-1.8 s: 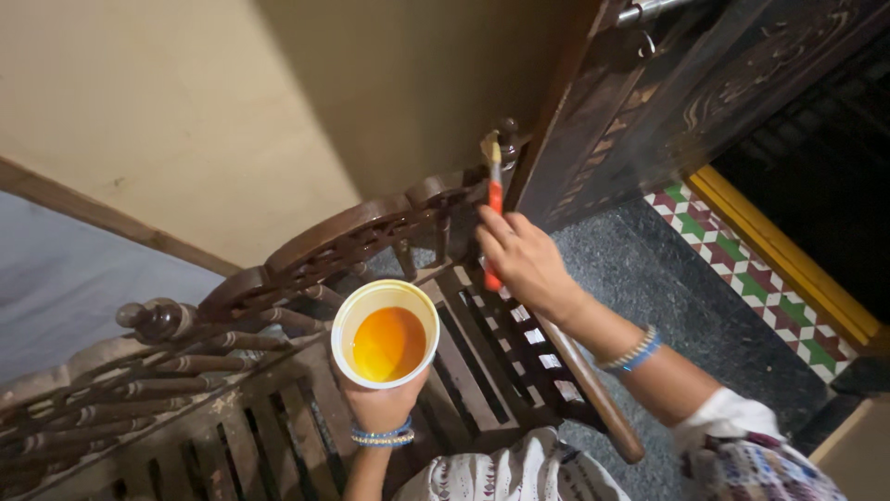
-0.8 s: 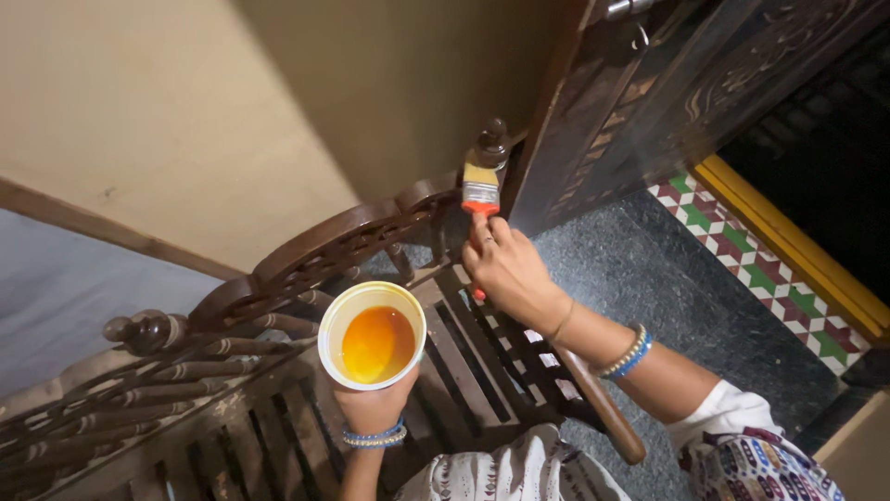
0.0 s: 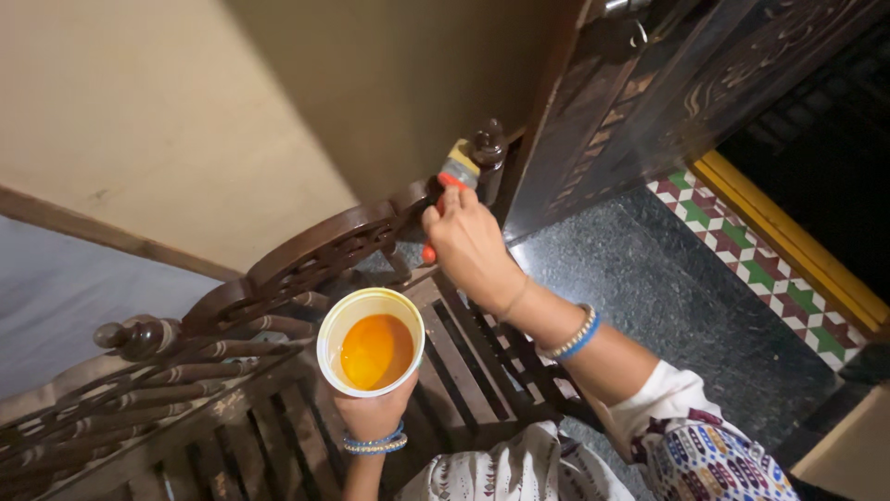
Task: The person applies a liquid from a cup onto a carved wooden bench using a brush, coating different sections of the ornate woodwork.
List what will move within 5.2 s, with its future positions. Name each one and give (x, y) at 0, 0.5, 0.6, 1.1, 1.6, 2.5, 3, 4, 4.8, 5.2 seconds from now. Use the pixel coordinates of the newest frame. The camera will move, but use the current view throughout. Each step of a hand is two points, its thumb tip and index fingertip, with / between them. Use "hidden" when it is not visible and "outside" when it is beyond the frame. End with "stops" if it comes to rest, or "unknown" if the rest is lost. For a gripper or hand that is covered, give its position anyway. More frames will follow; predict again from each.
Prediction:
white plastic cup: (370, 342) (371, 347) (374, 345) (373, 349) (381, 350) (386, 352) (391, 335) hidden hidden hidden
red-handled paintbrush: (446, 196) (483, 243) (467, 230) (502, 243) (594, 183) (573, 186) (595, 187) (462, 68) (526, 41) (510, 51)
left hand: (413, 359)/(368, 337) (414, 363)/(374, 341) (416, 362)/(376, 340) (416, 364)/(370, 339) (422, 363)/(384, 340) (428, 365)/(398, 343) (431, 354)/(383, 328) unknown
right hand: (444, 234)/(441, 221) (490, 292)/(473, 262) (476, 278)/(463, 254) (515, 283)/(497, 257) (619, 194)/(620, 182) (603, 186)/(598, 176) (627, 194)/(622, 183) (468, 53)/(471, 48) (523, 17)/(527, 15) (517, 35)/(519, 32)

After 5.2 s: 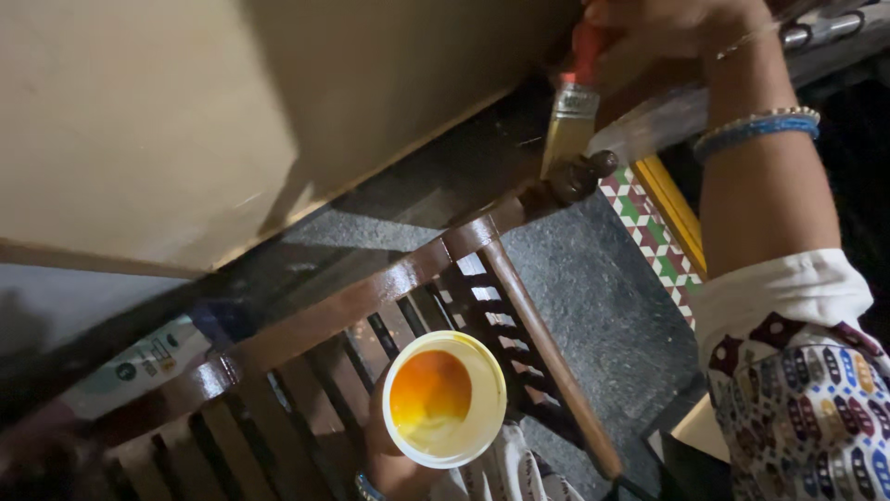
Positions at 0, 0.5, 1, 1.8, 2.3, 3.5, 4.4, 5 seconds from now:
white plastic cup: hidden hidden hidden hidden (442, 399) (425, 403) (414, 411) (418, 404)
red-handled paintbrush: (583, 64) (668, 99) (574, 38) (587, 60) (569, 49) (575, 204) (541, 245) (617, 211)
right hand: (601, 49)/(599, 43) (694, 63)/(697, 37) (574, 12)/(566, 33) (585, 8)/(580, 38) (571, 10)/(569, 36) (596, 210)/(597, 223) (527, 269)/(548, 261) (642, 237)/(642, 223)

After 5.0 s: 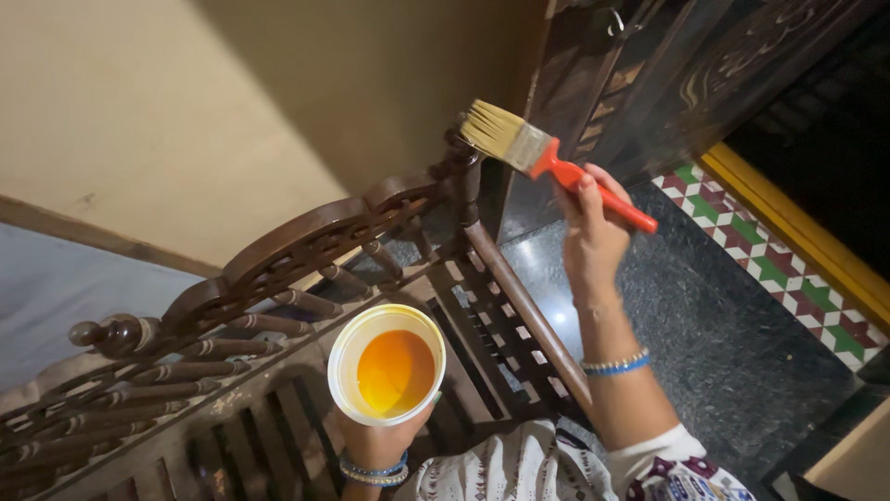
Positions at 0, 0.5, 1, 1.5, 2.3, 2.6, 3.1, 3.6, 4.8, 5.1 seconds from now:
white plastic cup: (387, 365) (383, 365) (376, 372) (376, 375) (372, 380) (369, 379) (365, 374) (367, 374) (367, 378) (375, 375)
red-handled paintbrush: (558, 167) (566, 166) (562, 196) (534, 193) (497, 230) (524, 213) (503, 242) (487, 251) (486, 260) (464, 254)
left hand: (430, 395)/(407, 365) (429, 394)/(399, 361) (426, 396)/(398, 364) (424, 400)/(403, 366) (422, 407)/(375, 366) (421, 405)/(375, 365) (414, 399)/(379, 357) (415, 405)/(372, 356) (417, 406)/(376, 359) (418, 402)/(387, 359)
right hand: (587, 185)/(590, 173) (600, 182)/(597, 173) (589, 200)/(586, 194) (556, 201)/(553, 194) (520, 238)/(519, 234) (537, 227)/(541, 219) (500, 262)/(506, 245) (484, 269)/(491, 254) (478, 289)/(475, 270) (463, 289)/(456, 268)

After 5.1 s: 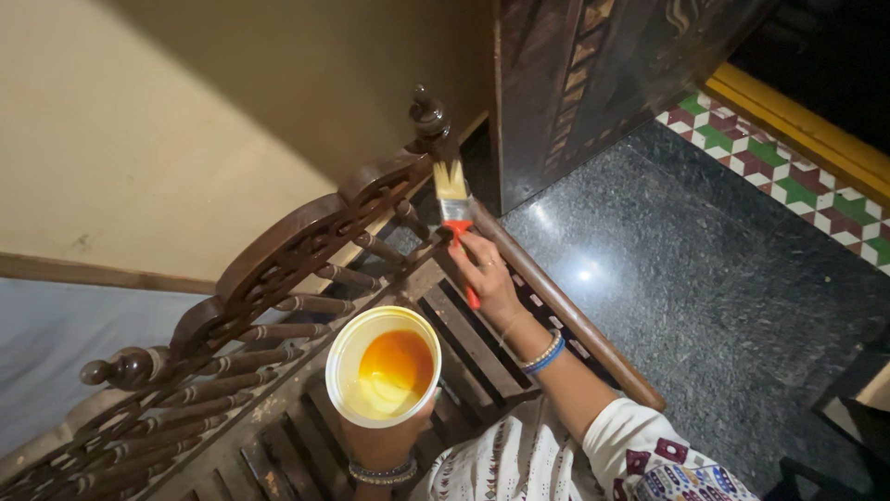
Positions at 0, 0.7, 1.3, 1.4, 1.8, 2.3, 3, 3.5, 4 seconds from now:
red-handled paintbrush: (459, 234) (476, 233) (502, 213) (513, 207) (509, 187) (496, 179) (538, 148) (531, 154) (461, 225)
left hand: (431, 389)/(393, 350) (429, 387)/(386, 351) (426, 389)/(382, 352) (427, 391)/(383, 354) (427, 392)/(382, 357) (430, 396)/(385, 360) (430, 390)/(398, 367) stops
right hand: (464, 269)/(453, 249) (476, 251)/(473, 233) (504, 228)/(500, 212) (511, 222)/(511, 206) (517, 208)/(516, 189) (510, 176)/(508, 175) (564, 152)/(561, 151) (553, 156)/(550, 154) (475, 239)/(473, 224)

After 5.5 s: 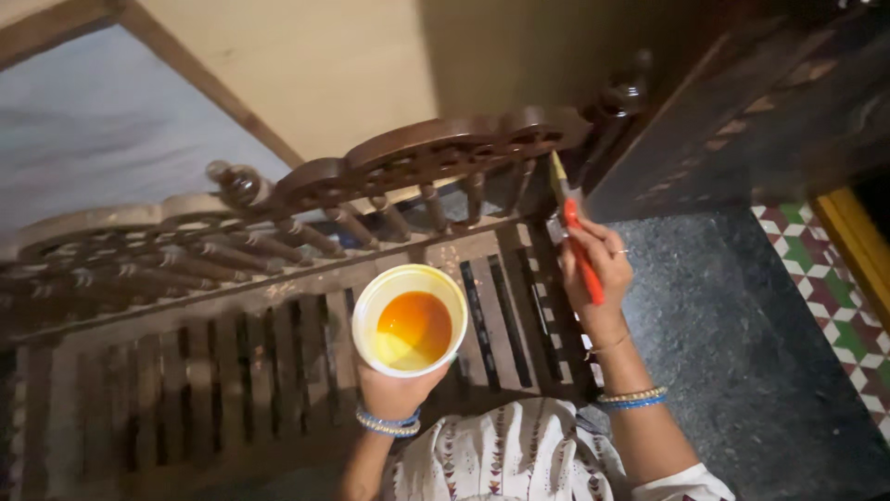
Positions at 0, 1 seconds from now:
white plastic cup: (409, 320) (356, 327)
red-handled paintbrush: (573, 223) (413, 331)
left hand: (447, 351)/(414, 314) (376, 342)/(335, 303)
right hand: (567, 244)/(569, 230) (408, 329)/(413, 319)

